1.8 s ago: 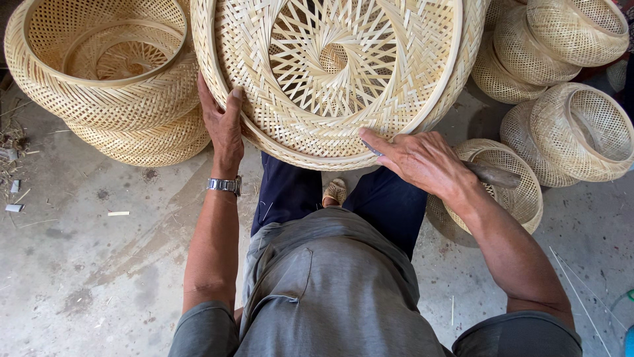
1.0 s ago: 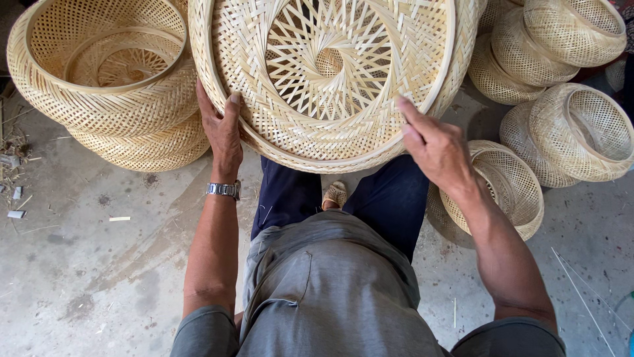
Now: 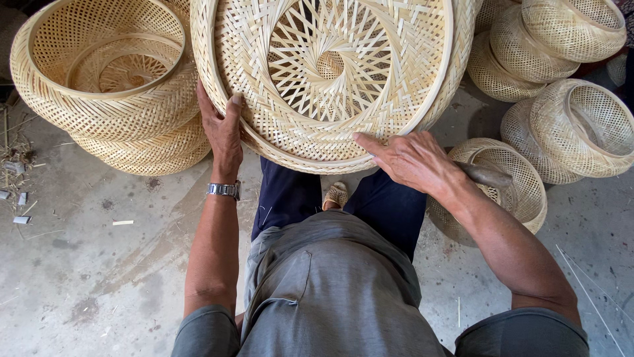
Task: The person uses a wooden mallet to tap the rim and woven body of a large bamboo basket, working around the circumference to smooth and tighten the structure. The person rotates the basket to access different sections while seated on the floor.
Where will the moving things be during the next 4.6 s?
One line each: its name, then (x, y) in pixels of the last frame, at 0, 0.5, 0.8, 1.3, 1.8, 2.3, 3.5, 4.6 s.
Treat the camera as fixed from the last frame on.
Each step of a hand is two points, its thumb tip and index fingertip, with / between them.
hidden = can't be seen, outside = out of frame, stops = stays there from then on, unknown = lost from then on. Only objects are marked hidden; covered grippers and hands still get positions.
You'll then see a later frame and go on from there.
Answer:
large woven bamboo basket: (332, 60) (330, 59) (319, 55) (310, 43) (312, 46) (322, 48) (331, 54) (329, 53)
wooden-handled blade tool: (446, 167) (439, 159) (452, 171) (397, 209) (444, 167) (494, 125) (528, 100) (504, 88)
left hand: (237, 98)/(201, 76) (235, 100)/(200, 78) (230, 102)/(199, 80) (220, 113)/(198, 90) (222, 124)/(199, 98) (231, 127)/(203, 100) (240, 125)/(202, 95) (237, 124)/(200, 97)
right hand: (376, 158)/(358, 134) (396, 128)/(387, 101) (478, 121)/(467, 108) (399, 170)/(391, 174) (457, 114)/(447, 119) (501, 90)/(518, 61) (433, 71)/(431, 17) (455, 42)/outside

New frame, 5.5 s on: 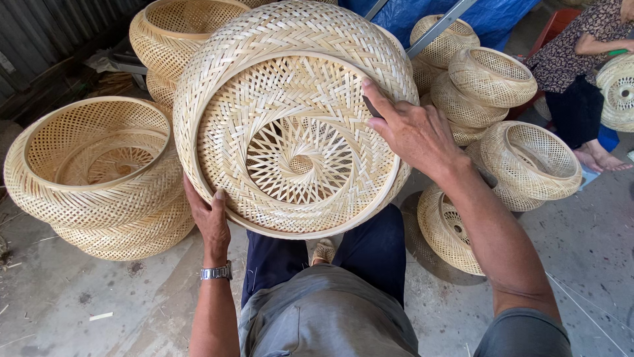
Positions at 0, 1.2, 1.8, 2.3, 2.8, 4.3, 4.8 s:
large woven bamboo basket: (295, 120) (298, 119) (291, 119) (287, 115) (274, 113) (258, 119) (272, 108)
wooden-handled blade tool: (436, 145) (426, 138) (423, 201) (391, 246) (399, 211) (375, 206) (385, 185)
left hand: (223, 190)/(187, 168) (222, 190)/(188, 168) (216, 190)/(184, 169) (213, 188)/(183, 171) (201, 196)/(184, 176) (184, 184)/(194, 171) (179, 156)/(185, 142)
right hand: (370, 128)/(368, 83) (375, 114)/(373, 84) (418, 156)/(413, 138) (388, 201)/(376, 203) (397, 169)/(387, 165) (369, 160)/(360, 151) (395, 129)/(381, 141)

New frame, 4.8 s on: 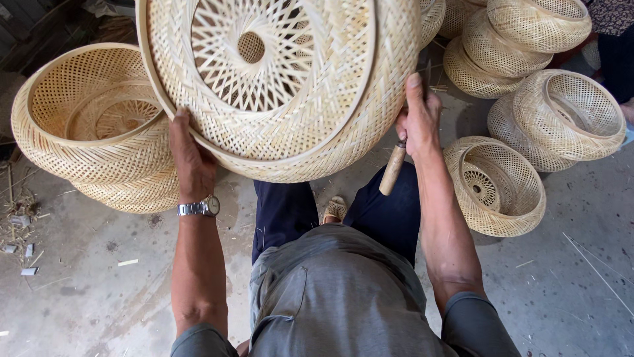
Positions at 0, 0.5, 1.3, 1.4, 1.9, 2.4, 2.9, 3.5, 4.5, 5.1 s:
large woven bamboo basket: (277, 58) (313, 34) (350, 51) (351, 54) (334, 58) (309, 66) (308, 68) (309, 61) (268, 101) (269, 98)
wooden-handled blade tool: (401, 145) (416, 145) (404, 171) (403, 174) (422, 167) (405, 170) (364, 195) (354, 197) (364, 198) (352, 193)
left hand: (181, 112)/(188, 99) (158, 90)/(159, 68) (214, 97)/(186, 61) (216, 100)/(179, 70) (180, 113)/(198, 84) (164, 126)/(177, 96) (164, 93)/(210, 50) (229, 24)/(245, 8) (193, 31)/(199, 24) (180, 30)/(188, 28)
right hand: (415, 79)/(398, 95) (455, 85)/(423, 93) (439, 129)/(423, 118) (439, 131)/(423, 120) (474, 111)/(448, 102) (449, 114)/(412, 122) (393, 145)/(379, 137) (370, 154)/(352, 173) (313, 217)/(302, 173) (304, 206)/(284, 177)

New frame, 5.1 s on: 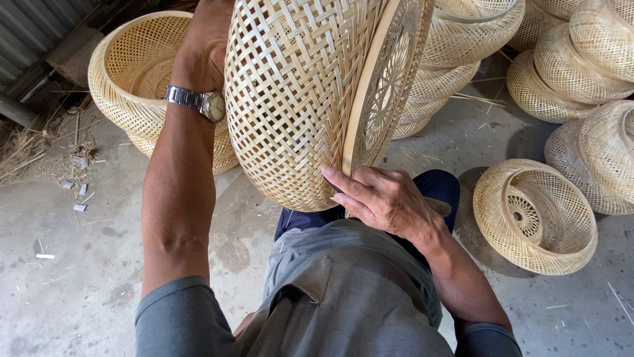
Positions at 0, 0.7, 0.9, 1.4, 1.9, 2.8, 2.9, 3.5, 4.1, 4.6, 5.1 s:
large woven bamboo basket: (323, 87) (319, 90) (311, 89) (303, 88) (303, 88) (301, 88) stops
wooden-handled blade tool: (391, 196) (415, 175) (443, 168) (403, 201) (389, 191) (390, 178) (395, 182) (382, 195) (380, 188) (378, 199) (384, 187)
left hand: (254, 6)/(261, 6) (243, 1)/(253, 3) (236, 0)/(248, 4) outside/(239, 3) (228, 13)/(240, 15) (220, 13)/(232, 14) (219, 15)/(232, 17) (221, 6)/(237, 7) (220, 10)/(235, 12) (217, 11)/(230, 17) (216, 11)/(236, 9)
right hand: (339, 199)/(326, 166) (396, 145)/(400, 123) (442, 132)/(452, 105) (369, 188)/(371, 151) (327, 183)/(322, 132) (348, 149)/(344, 122) (350, 179)/(337, 150) (324, 194)/(309, 155) (331, 172)/(322, 148) (336, 199)/(320, 172) (344, 171)/(356, 157)

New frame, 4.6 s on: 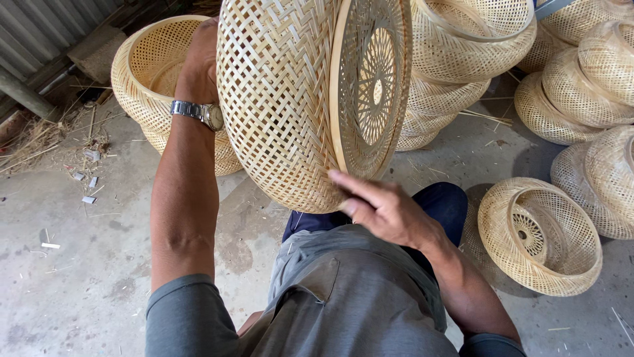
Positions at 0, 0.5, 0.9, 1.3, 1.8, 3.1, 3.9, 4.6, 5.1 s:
large woven bamboo basket: (313, 91) (315, 92) (326, 90) (337, 85) (365, 88) (361, 86) (338, 88) (331, 92) (347, 92)
wooden-handled blade tool: (386, 206) (392, 195) (395, 185) (411, 180) (474, 177) (441, 170) (449, 192) (403, 195) (408, 193)
left hand: (241, 20)/(253, 26) (241, 20)/(259, 19) (253, 20)/(273, 29) (264, 43)/(294, 42) (298, 35)/(323, 35) (293, 35)/(319, 33) (266, 48)/(293, 45) (256, 56)/(284, 53) (247, 90)/(298, 93)
right hand: (345, 204)/(331, 176) (354, 178)/(366, 165) (370, 161)/(376, 165) (397, 149)/(397, 151) (381, 172)/(372, 120) (375, 149)/(355, 121) (436, 143)/(433, 132) (371, 183)/(380, 176) (387, 169)/(391, 171)

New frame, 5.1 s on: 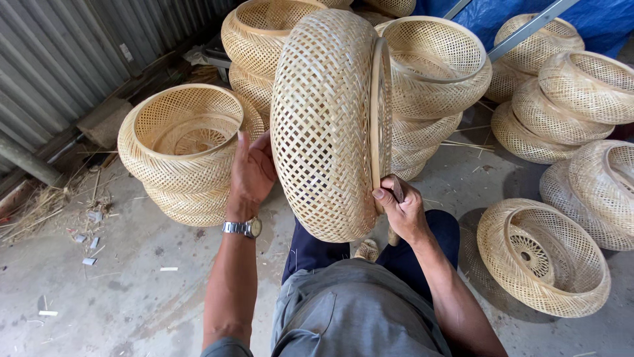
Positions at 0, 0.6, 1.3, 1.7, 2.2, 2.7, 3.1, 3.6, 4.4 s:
large woven bamboo basket: (330, 124) (355, 105) (344, 107) (360, 118) (364, 121) (347, 112) (327, 106) (333, 104) (351, 111)
wooden-handled blade tool: (396, 211) (395, 221) (431, 208) (462, 180) (465, 192) (409, 246) (423, 244) (411, 225) (446, 171)
left hand: (238, 129)/(286, 128) (277, 104)/(293, 113) (267, 130)/(280, 132) (291, 125)/(301, 135) (297, 124)/(307, 133) (278, 109)/(291, 121) (244, 107)/(260, 111) (245, 103)/(263, 107) (270, 102)/(287, 110)
right hand: (374, 190)/(379, 192) (373, 202)/(374, 200) (413, 183)/(414, 157) (385, 184)/(374, 142) (389, 180)/(367, 159) (345, 260)/(324, 242) (373, 228)/(371, 200) (383, 203)/(384, 177) (363, 176)/(355, 123)

